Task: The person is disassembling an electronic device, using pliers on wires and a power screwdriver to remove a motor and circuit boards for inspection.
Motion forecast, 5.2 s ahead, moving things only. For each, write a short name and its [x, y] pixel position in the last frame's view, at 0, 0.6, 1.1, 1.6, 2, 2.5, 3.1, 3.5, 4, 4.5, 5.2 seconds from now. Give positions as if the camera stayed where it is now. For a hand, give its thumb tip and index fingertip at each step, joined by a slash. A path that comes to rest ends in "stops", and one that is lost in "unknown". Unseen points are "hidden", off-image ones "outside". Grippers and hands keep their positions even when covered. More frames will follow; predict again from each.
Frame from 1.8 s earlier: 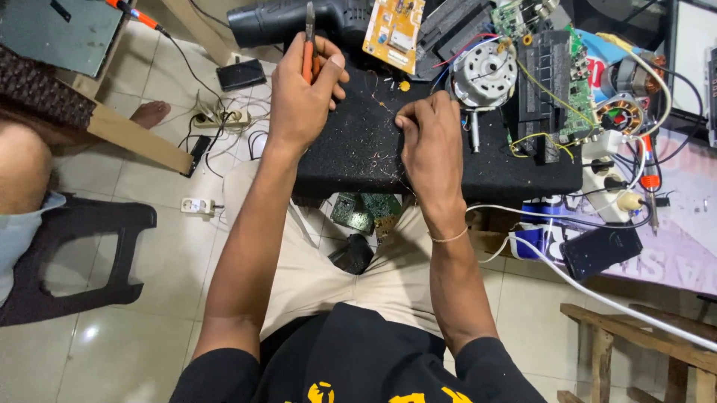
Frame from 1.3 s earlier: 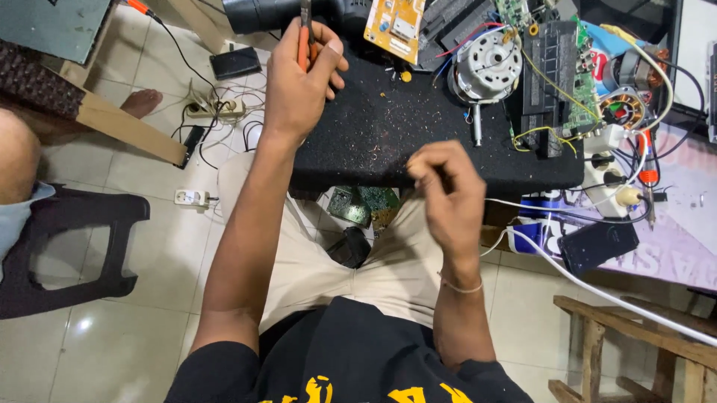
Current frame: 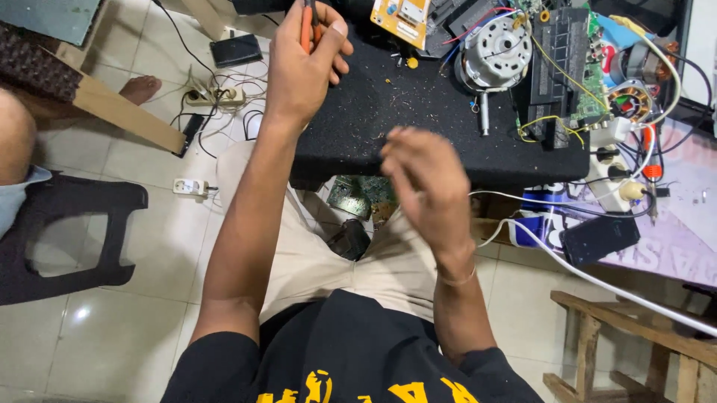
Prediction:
orange-handled cutting pliers: [308, 22] [305, 18] [302, 14] [304, 10] [306, 11] [312, 14] [329, 21] [349, 60] [287, 53] stops
orange circuit board with green underside: [401, 13] [401, 13] [401, 13] [401, 13] [401, 13] outside outside [443, 7] [404, 48] [406, 47] [404, 55]
left hand: [339, 31]/[341, 30] [336, 24]/[338, 23] [335, 25]/[338, 25] [335, 25]/[336, 25] [337, 26]/[338, 27] [343, 29]/[342, 29] [340, 27]/[327, 20] [368, 59]/[336, 31] [358, 54]/[371, 15] [364, 46]/[378, 16] [389, 57]/[375, 10]
right hand: [385, 164]/[384, 153] [372, 124]/[393, 89] [385, 121]/[380, 117] [319, 182]/[313, 140] [327, 169]/[354, 109] [391, 64]/outside outside [480, 45]/[482, 10] [423, 77]/[433, 77] [450, 73]/outside [415, 81]/[440, 33]

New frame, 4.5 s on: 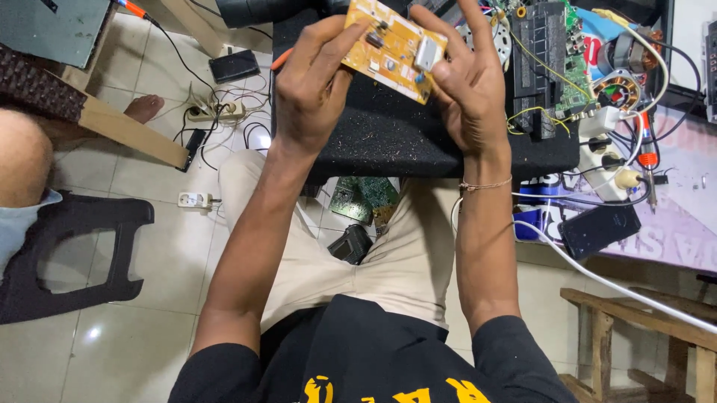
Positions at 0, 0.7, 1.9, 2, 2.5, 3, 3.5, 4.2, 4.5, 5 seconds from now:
orange circuit board with green underside: [392, 49] [390, 56] [383, 51] [383, 50] [381, 57] [381, 55] [378, 55] [382, 51] [383, 45] [388, 60]
left hand: [353, 51]/[363, 21] [376, 59]/[361, 16] [352, 56]/[346, 26] [353, 55]/[347, 26] [348, 56]/[346, 28] [357, 75]/[349, 24] [356, 75]/[348, 25] [357, 68]/[349, 49] [354, 63]/[346, 48] [373, 95]/[376, 59]
right hand: [435, 71]/outside [404, 80]/[423, 34] [410, 70]/[425, 31] [410, 69]/[425, 33] [400, 89]/[418, 39] [416, 70]/[423, 30] [421, 65]/[419, 34] [421, 61]/[422, 36] [428, 56]/[428, 24] [403, 70]/[430, 33]

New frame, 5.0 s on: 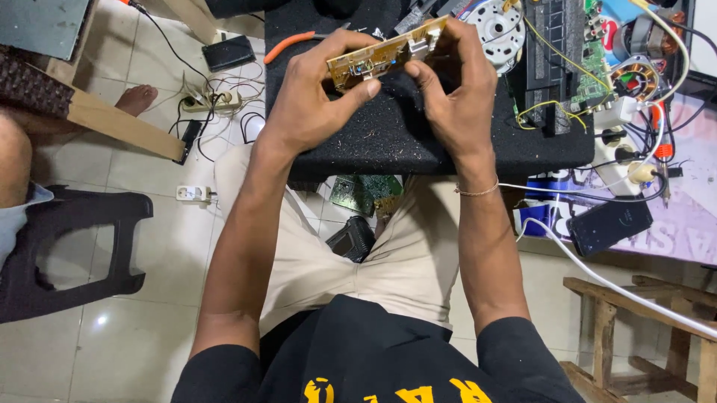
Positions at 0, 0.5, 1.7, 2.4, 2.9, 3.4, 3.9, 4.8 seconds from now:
orange circuit board with green underside: [387, 54] [384, 51] [323, 45] stops
black plastic speaker housing: outside outside outside outside outside [482, 8] [498, 31] outside
left hand: [372, 89]/[374, 50] [379, 78]/[373, 59] [376, 0]/outside outside outside outside/[422, 4] outside/[469, 21] outside
right hand: [404, 61]/[433, 20] [402, 57]/[429, 18] [375, 92]/[398, 96] [383, 90]/[398, 92] [398, 66]/[408, 74] [486, 70]/[556, 37] [506, 71]/[555, 35] outside

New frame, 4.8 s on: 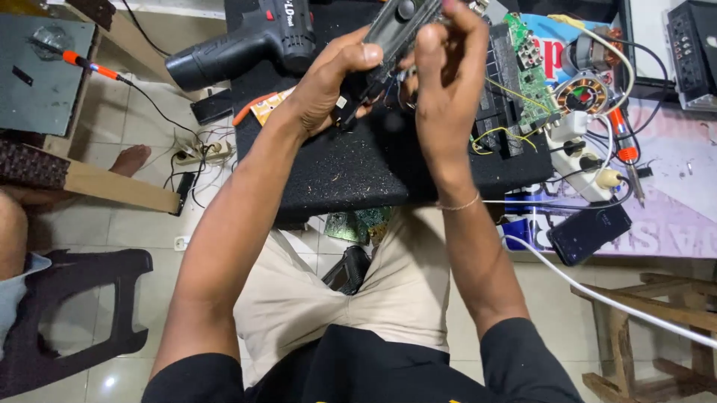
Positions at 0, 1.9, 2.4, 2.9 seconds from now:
black plastic speaker housing: [394, 43] [382, 24] stops
left hand: [372, 52]/[409, 46] [384, 62]/outside [379, 57]/outside [365, 48]/outside
right hand: [425, 38]/[439, 4] outside unknown

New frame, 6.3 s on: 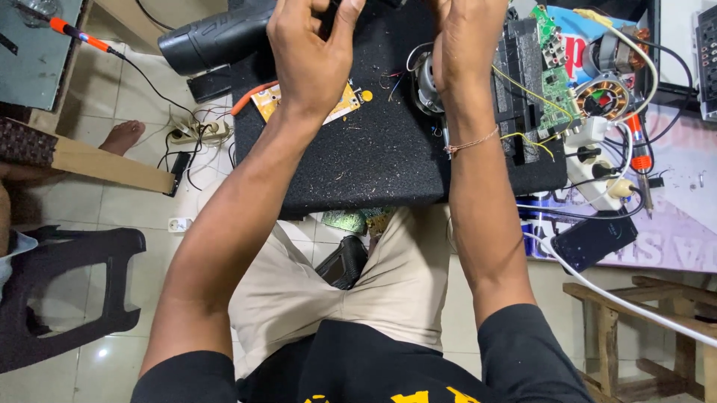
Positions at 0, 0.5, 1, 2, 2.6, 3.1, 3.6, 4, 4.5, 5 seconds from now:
black plastic speaker housing: [383, 3] [366, 16] [388, 13] [384, 21] [389, 16] [385, 15] [393, 21] [382, 19] stops
round silver electric motor with wires: [428, 82] [428, 82] [428, 82] [442, 81] [415, 95] [415, 90] [419, 95] stops
left hand: outside/[341, 16] [365, 20]/outside [371, 31]/outside [372, 34]/outside [373, 35]/outside [375, 31]/outside [368, 14]/outside outside/[312, 5] outside/[306, 13] outside/[306, 5]

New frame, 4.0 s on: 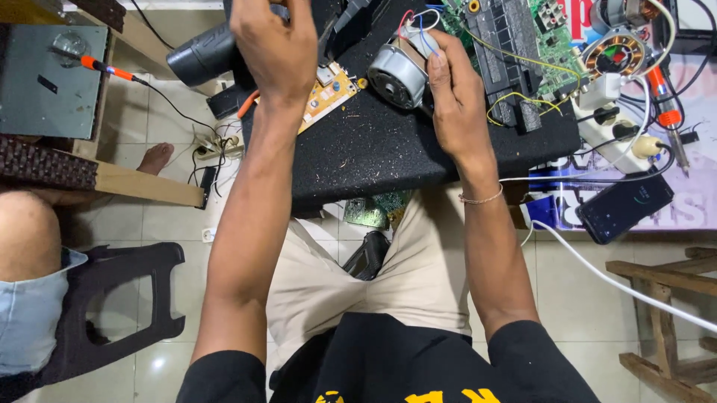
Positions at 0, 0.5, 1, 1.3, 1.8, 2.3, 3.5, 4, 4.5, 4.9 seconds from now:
left hand: outside/[296, 9] outside/[293, 17] outside/[291, 9] outside/[287, 18] outside/[282, 3] outside/[285, 2] outside/[292, 0] outside stops

